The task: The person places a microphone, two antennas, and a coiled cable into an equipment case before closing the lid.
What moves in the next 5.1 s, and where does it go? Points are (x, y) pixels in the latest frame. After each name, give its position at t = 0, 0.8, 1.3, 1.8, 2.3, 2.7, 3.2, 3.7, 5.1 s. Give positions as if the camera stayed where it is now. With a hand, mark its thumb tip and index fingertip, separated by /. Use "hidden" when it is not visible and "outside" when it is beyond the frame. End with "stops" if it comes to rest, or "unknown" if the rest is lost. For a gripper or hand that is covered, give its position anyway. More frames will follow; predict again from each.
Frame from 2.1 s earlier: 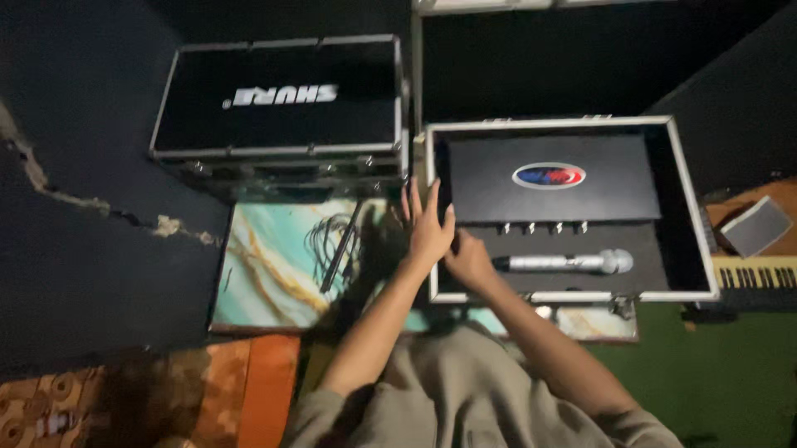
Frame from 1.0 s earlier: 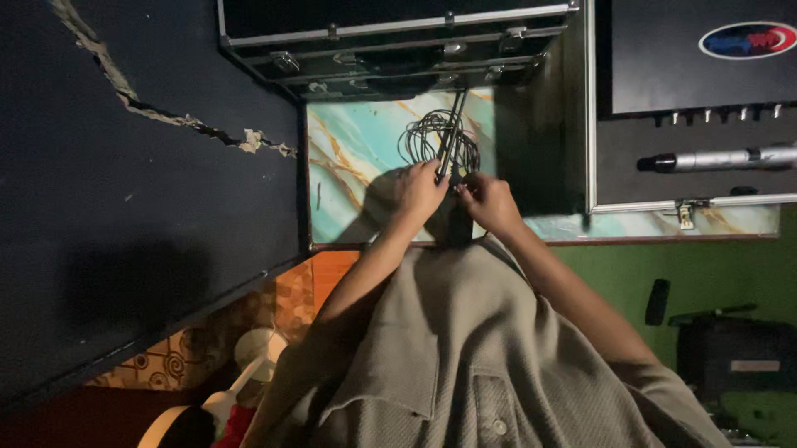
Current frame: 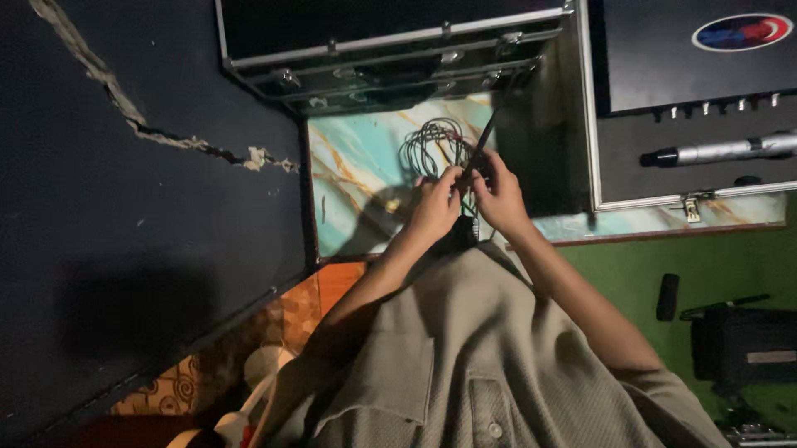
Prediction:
thin black antenna: (477, 149) (602, 159) (780, 148) outside (747, 145) (638, 116) hidden hidden hidden
left hand: (459, 191)/(460, 173) (499, 183)/(495, 173) (594, 181)/(591, 168) (612, 172)/(615, 158) (599, 113)/(599, 91) (575, 79)/(570, 48) (564, 87)/(565, 51) (587, 87)/(581, 56) (605, 194)/(605, 167)
right hand: (473, 171)/(477, 149) (578, 149)/(591, 132) (709, 146)/(732, 129) (752, 159)/(743, 156) (663, 196)/(653, 191) (574, 160)/(581, 154) (562, 164)/(576, 139) (592, 155)/(603, 139) (688, 175)/(697, 158)

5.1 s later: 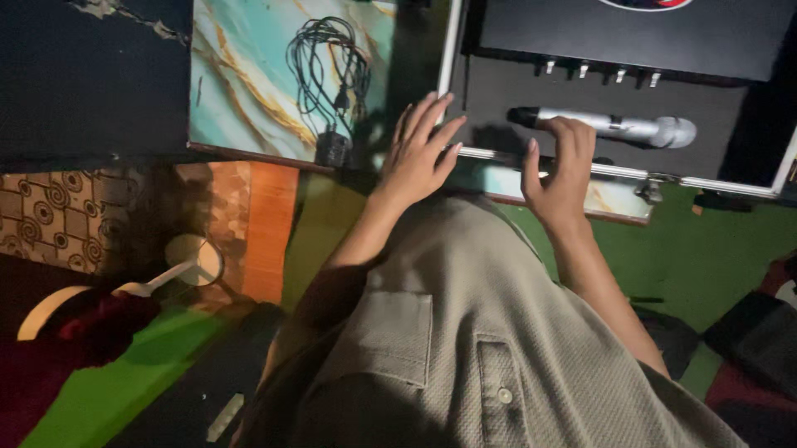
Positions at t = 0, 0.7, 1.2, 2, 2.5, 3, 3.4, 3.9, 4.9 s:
black cable with power adapter: (329, 87) (341, 93) (327, 83) (403, 102) (517, 61) (520, 53) (497, 48) (530, 32) outside
left hand: (457, 147)/(460, 117) (359, 168)/(344, 135) (348, 127)/(345, 109) (389, 109)/(361, 28) (349, 88)/(357, 83) (332, 109)/(331, 120) (306, 109)/(309, 110) (450, 106)/(426, 33) outside
right hand: (534, 144)/(544, 125) (356, 175)/(371, 133) (362, 155)/(366, 110) (438, 154)/(463, 87) (669, 128)/(684, 41) outside outside outside (567, 73)/(573, 56)

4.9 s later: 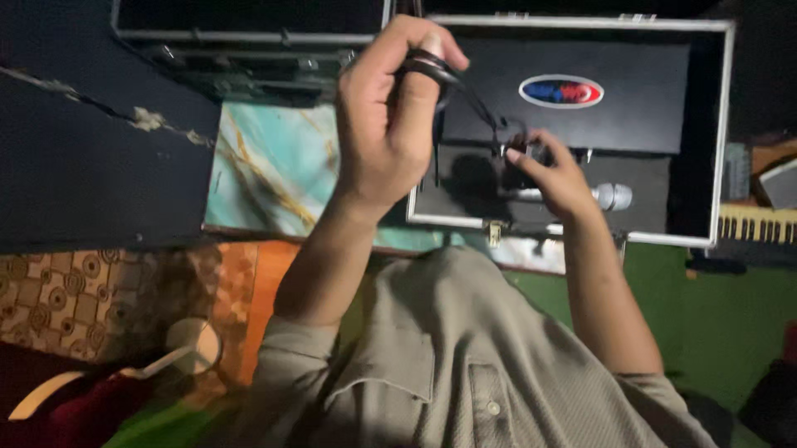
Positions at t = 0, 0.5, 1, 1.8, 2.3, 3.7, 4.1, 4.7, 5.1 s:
black cable with power adapter: (473, 102) (527, 83) (582, 105) (708, 50) (733, 92) (677, 65) (677, 73) (739, 27) (714, 53)
left hand: (425, 56)/(443, 74) outside (604, 49)/(635, 27) (548, 128)/(540, 129) (601, 61)/(613, 88) unknown
right hand: (515, 154)/(518, 141) (572, 110)/(564, 68) (665, 53)/(623, 78) outside outside (656, 40)/(631, 37) (660, 43)/(644, 39) (744, 17)/(722, 16) (727, 28)/(693, 6)

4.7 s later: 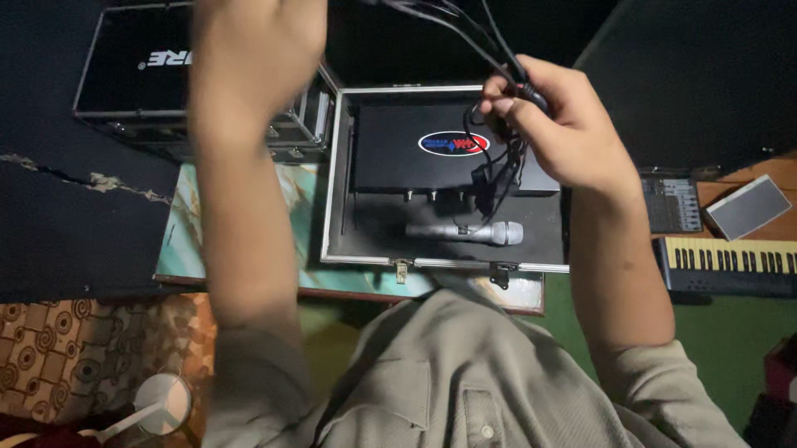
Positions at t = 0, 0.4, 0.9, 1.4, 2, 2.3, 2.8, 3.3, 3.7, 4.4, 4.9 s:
black cable with power adapter: (501, 112) (477, 133) (411, 187) (402, 185) (459, 168) (477, 150) (514, 154) (468, 199) (455, 184) (446, 184) (464, 185)
left hand: (309, 2)/outside (386, 251)/(356, 134) (394, 211)/(370, 110) (387, 190)/(399, 169) (491, 222)/(495, 161) (488, 180)/(495, 170) (466, 190)/(484, 176) (464, 195)/(479, 179) (450, 208)/(456, 179) (445, 189)/(438, 185) (459, 188)/(463, 170)
right hand: (502, 105)/(490, 104) (496, 112)/(471, 97) (419, 178)/(412, 160) (423, 180)/(414, 173) (470, 150)/(449, 127) (503, 134)/(495, 108) (467, 219)/(435, 156) (488, 188)/(485, 163) (471, 186)/(468, 172) (460, 207)/(457, 179) (455, 237)/(459, 162)

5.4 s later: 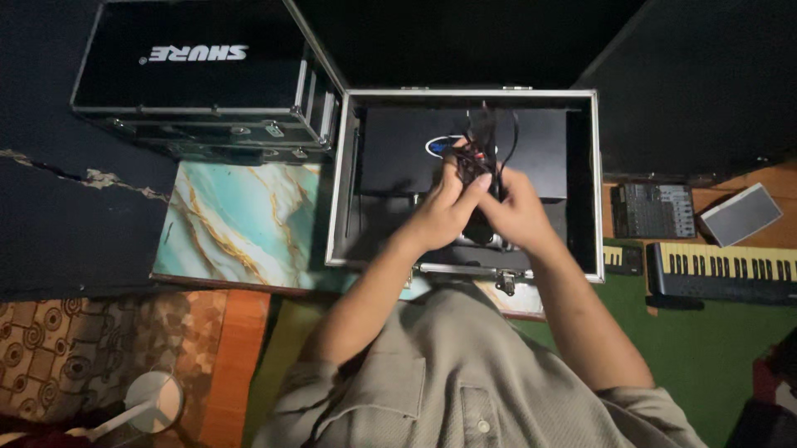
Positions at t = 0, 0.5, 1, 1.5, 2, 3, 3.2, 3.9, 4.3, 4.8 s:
black cable with power adapter: (478, 164) (486, 160) (473, 162) (441, 208) (446, 222) (457, 232) (457, 231) (461, 228) stops
left hand: (485, 182)/(469, 143) (485, 211)/(476, 177) (471, 213)/(461, 169) (409, 207)/(403, 162) (441, 232)/(434, 217) (436, 223)/(437, 217) (435, 219)/(434, 217) (428, 215)/(419, 215) (428, 207)/(414, 213) (419, 206)/(405, 210)
right hand: (471, 190)/(464, 176) (477, 167)/(479, 154) (459, 190)/(464, 155) (469, 228)/(460, 191) (465, 247)/(458, 206) (480, 226)/(477, 217) (484, 232)/(479, 216) (493, 212)/(501, 216) (497, 204)/(503, 211) (502, 207)/(511, 211)

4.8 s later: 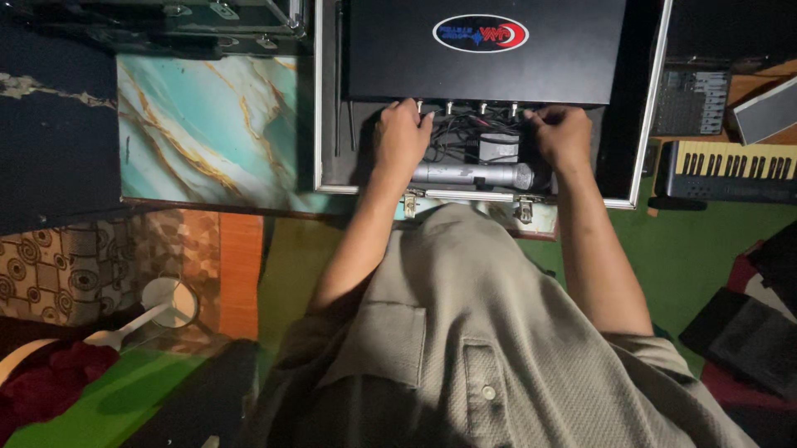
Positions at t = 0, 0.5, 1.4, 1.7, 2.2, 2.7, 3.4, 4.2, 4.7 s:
left hand: (431, 115)/(415, 120) (430, 128)/(416, 120) (438, 144)/(421, 98) (439, 142)/(424, 101) (440, 147)/(412, 122) (430, 138)/(412, 90) (431, 120)/(416, 88) (430, 123)/(417, 88) (434, 108)/(418, 72)
right hand: (529, 114)/(539, 120) (545, 125)/(562, 105) (518, 139)/(549, 97) (523, 137)/(551, 96) (520, 137)/(549, 95) (518, 137)/(540, 103) (531, 134)/(550, 97) (537, 128)/(552, 96) (553, 107)/(572, 65)

